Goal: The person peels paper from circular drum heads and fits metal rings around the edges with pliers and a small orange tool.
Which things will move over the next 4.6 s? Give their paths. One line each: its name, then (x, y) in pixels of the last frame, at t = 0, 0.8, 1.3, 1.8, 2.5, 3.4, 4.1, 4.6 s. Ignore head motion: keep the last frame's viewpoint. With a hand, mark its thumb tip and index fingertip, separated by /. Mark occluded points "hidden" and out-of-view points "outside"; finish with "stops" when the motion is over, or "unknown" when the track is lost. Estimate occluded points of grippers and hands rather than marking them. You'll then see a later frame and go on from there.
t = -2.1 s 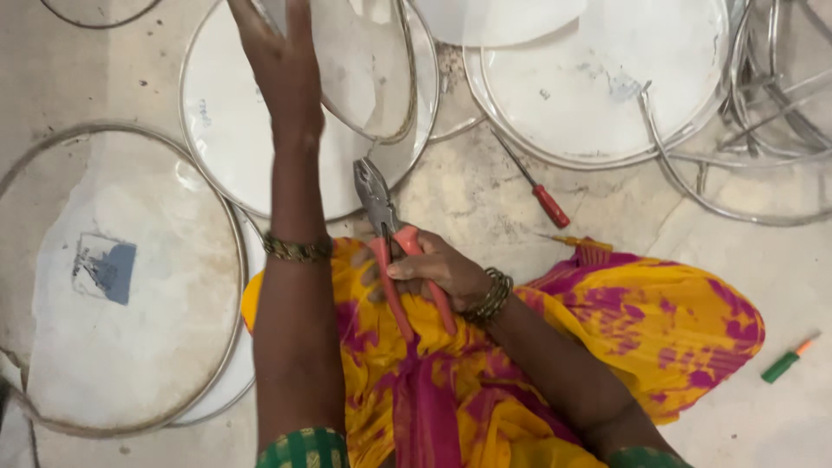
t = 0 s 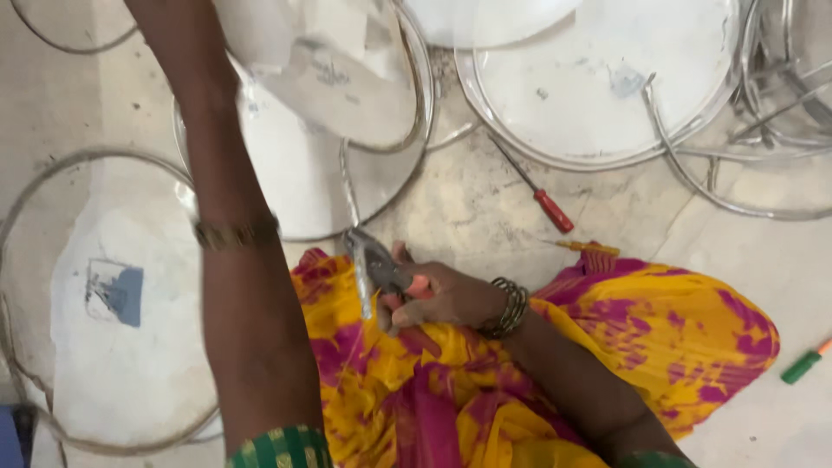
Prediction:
torn drum head with metal rim: hidden (327, 63) (368, 60) (366, 78) (359, 121) (372, 119) (335, 119) (309, 124)
red-handled combination pliers: (394, 279) (350, 229) (361, 195) (413, 193) (580, 170) (561, 131) (475, 169) (366, 209)
right hand: (395, 320)/(389, 307) (358, 238)/(327, 214) (361, 217)/(360, 208) (410, 185)/(404, 159) (573, 68)/(568, 67) (530, 51)/(526, 65) (474, 109)/(482, 90) (431, 144)/(447, 122)

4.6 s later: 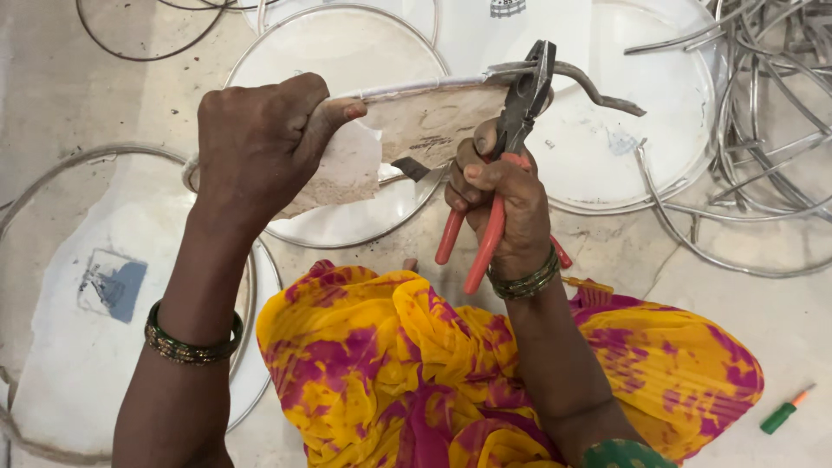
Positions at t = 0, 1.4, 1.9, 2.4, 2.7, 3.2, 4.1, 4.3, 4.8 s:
torn drum head with metal rim: (377, 143) (363, 117) (347, 120) (332, 122) (340, 116) (386, 137) (435, 131) (422, 128) (442, 162)
red-handled combination pliers: (503, 156) (698, 247) (681, 257) stops
yellow screwdriver: (585, 283) (585, 283) (673, 290) (790, 299) (799, 322) stops
green and orange screwdriver: (785, 411) (785, 411) (785, 411) (785, 411) (785, 411) (785, 411) (736, 279) (531, 270) (632, 202)
left hand: (362, 104)/(308, 129) (298, 61)/(293, 63) unknown
right hand: (474, 169)/(488, 153) (622, 229)/(639, 227) (593, 274)/(595, 270) (753, 310)/(758, 308) (705, 331)/(739, 317) (628, 335)/(640, 320) (673, 263)/(690, 241) (499, 249)/(547, 206) (611, 200)/(614, 196)

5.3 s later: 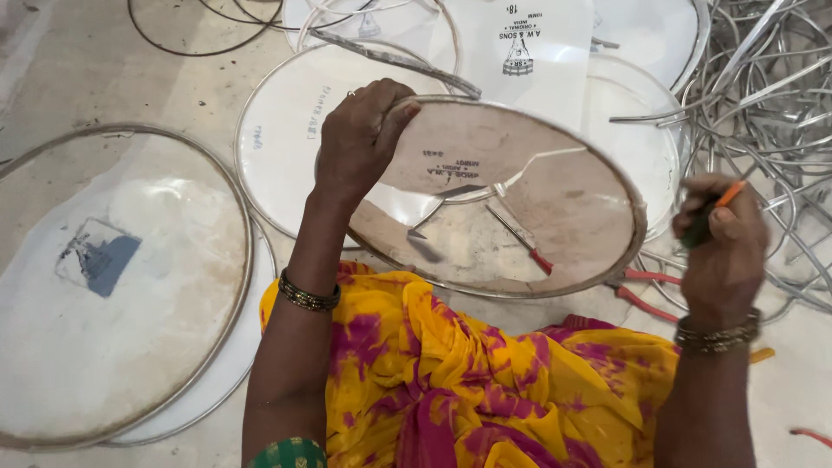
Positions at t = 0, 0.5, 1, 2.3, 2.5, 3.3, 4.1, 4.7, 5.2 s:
torn drum head with metal rim: (484, 198) (473, 197) (465, 191) (475, 199) (474, 197) (474, 200) (481, 201) (482, 203) (486, 212)
green and orange screwdriver: (715, 208) (562, 155) (536, 133) (549, 130) (545, 139) (530, 136) (534, 127) (530, 128) (538, 140)
left hand: (413, 103)/(406, 104) (431, 106)/(412, 117) (433, 106)/(412, 120) (445, 115)/(428, 123) (441, 114)/(424, 123) (443, 119)/(430, 123) (440, 115)/(429, 118) (437, 114)/(428, 119) (443, 127)/(434, 129)
right hand: (710, 211)/(690, 195) (573, 173)/(573, 153) (543, 150)/(548, 130) (559, 140)/(538, 132) (560, 158)/(560, 147) (540, 150)/(534, 141) (545, 147)/(545, 128) (547, 145)/(544, 132) (548, 154)/(552, 136)

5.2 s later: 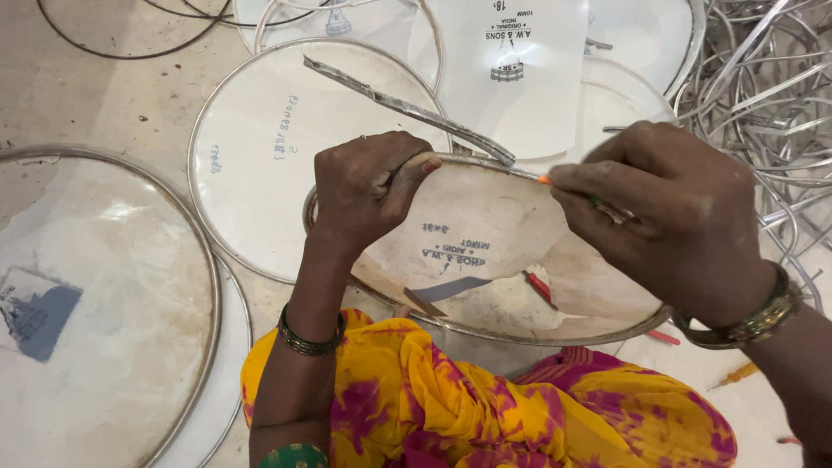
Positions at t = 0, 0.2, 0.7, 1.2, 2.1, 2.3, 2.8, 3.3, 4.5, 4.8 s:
torn drum head with metal rim: (487, 250) (498, 258) (529, 287) (510, 269) (490, 241) (486, 237) (498, 245) (512, 270) (524, 295) (520, 288)
green and orange screwdriver: (556, 183) (576, 197) (564, 211) (570, 217) (568, 182) (558, 178) (570, 176) (579, 205) (515, 207) (564, 202)
left hand: (437, 153)/(426, 155) (442, 160)/(431, 164) (452, 180)/(440, 180) (432, 164)/(423, 168) (436, 150)/(425, 158) (436, 146)/(422, 155) (440, 154)/(428, 160) (446, 179)/(438, 179) (418, 183)/(412, 180) (413, 177)/(406, 174)
right hand: (562, 193)/(567, 174) (574, 211)/(562, 185) (566, 228)/(547, 211) (576, 239)/(597, 221) (565, 196)/(579, 184) (547, 190)/(564, 172) (556, 182)/(577, 167) (572, 222)/(584, 209) (526, 209)/(519, 231) (570, 217)/(566, 190)

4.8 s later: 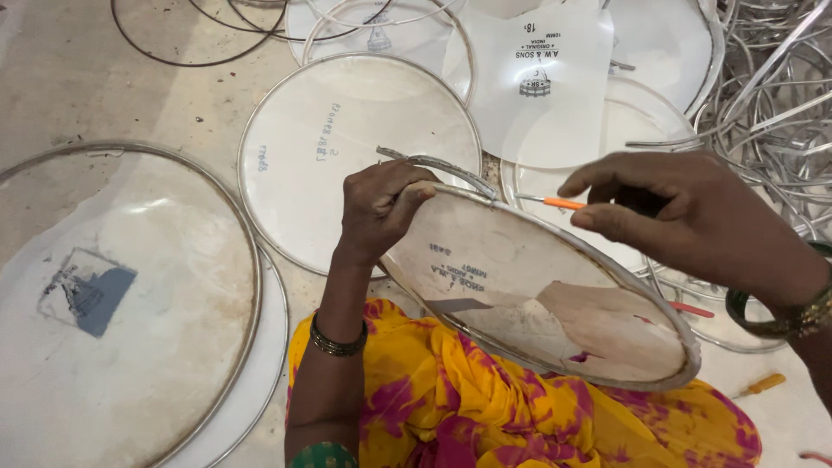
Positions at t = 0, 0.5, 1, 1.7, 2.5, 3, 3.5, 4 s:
torn drum head with metal rim: (533, 286) (530, 279) (525, 270) (526, 277) (513, 248) (489, 219) (491, 220) (519, 260)
green and orange screwdriver: (575, 205) (555, 200) (552, 193) (536, 203) (533, 156) (486, 139) (472, 145) (521, 170)
left hand: (438, 182)/(431, 179) (439, 180)/(431, 179) (438, 176)/(432, 176) (441, 189)/(431, 184) (425, 163)/(418, 163) (408, 141)/(404, 141) (415, 146)/(398, 141) (446, 178)/(421, 173)
right hand: (580, 218)/(576, 196) (557, 213)/(560, 189) (555, 204)/(563, 182) (547, 205)/(582, 239) (550, 161)/(548, 168) (495, 149)/(500, 140) (476, 164)/(476, 148) (526, 188)/(526, 162)

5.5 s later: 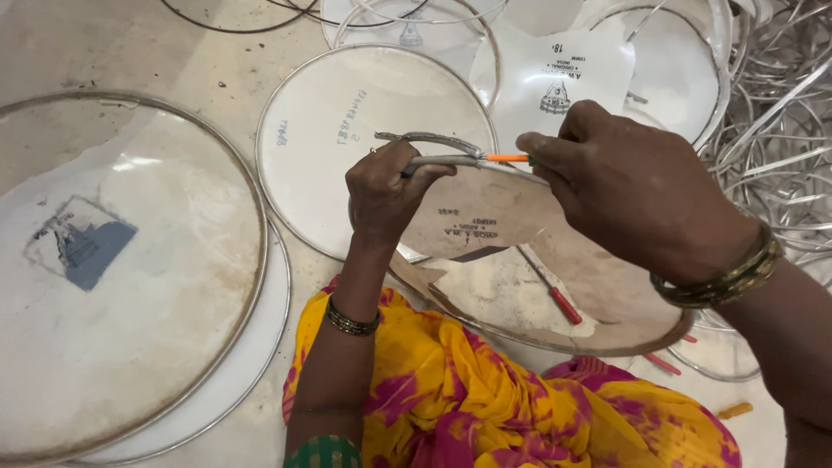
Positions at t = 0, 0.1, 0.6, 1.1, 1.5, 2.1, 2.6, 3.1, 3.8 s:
torn drum head with metal rim: (520, 257) (513, 243) (498, 227) (502, 216) (531, 84) (553, 145) (494, 185) (519, 195) (512, 202)
red-handled combination pliers: (657, 354) (657, 354) (657, 354) (657, 354) (657, 354) (657, 354) (657, 354) (657, 354) (754, 334)
green and orange screwdriver: (517, 159) (513, 151) (491, 142) (440, 170) (458, 121) (554, 220) (511, 280) (687, 379) hidden
left hand: (454, 163)/(412, 171) (452, 159)/(411, 171) (433, 146)/(395, 164) (419, 141)/(389, 158) (404, 143)/(407, 137) (532, 311)/(527, 247) (505, 111)/(475, 100) (514, 104)/(499, 104) (506, 119)/(496, 129)
right hand: (544, 173)/(526, 143) (545, 174)/(524, 136) (490, 146)/(505, 144) (426, 186)/(445, 175) (460, 138)/(473, 123) (528, 229)/(541, 210) (503, 290)/(506, 271) (680, 385)/(691, 385) (596, 366)/(605, 363)

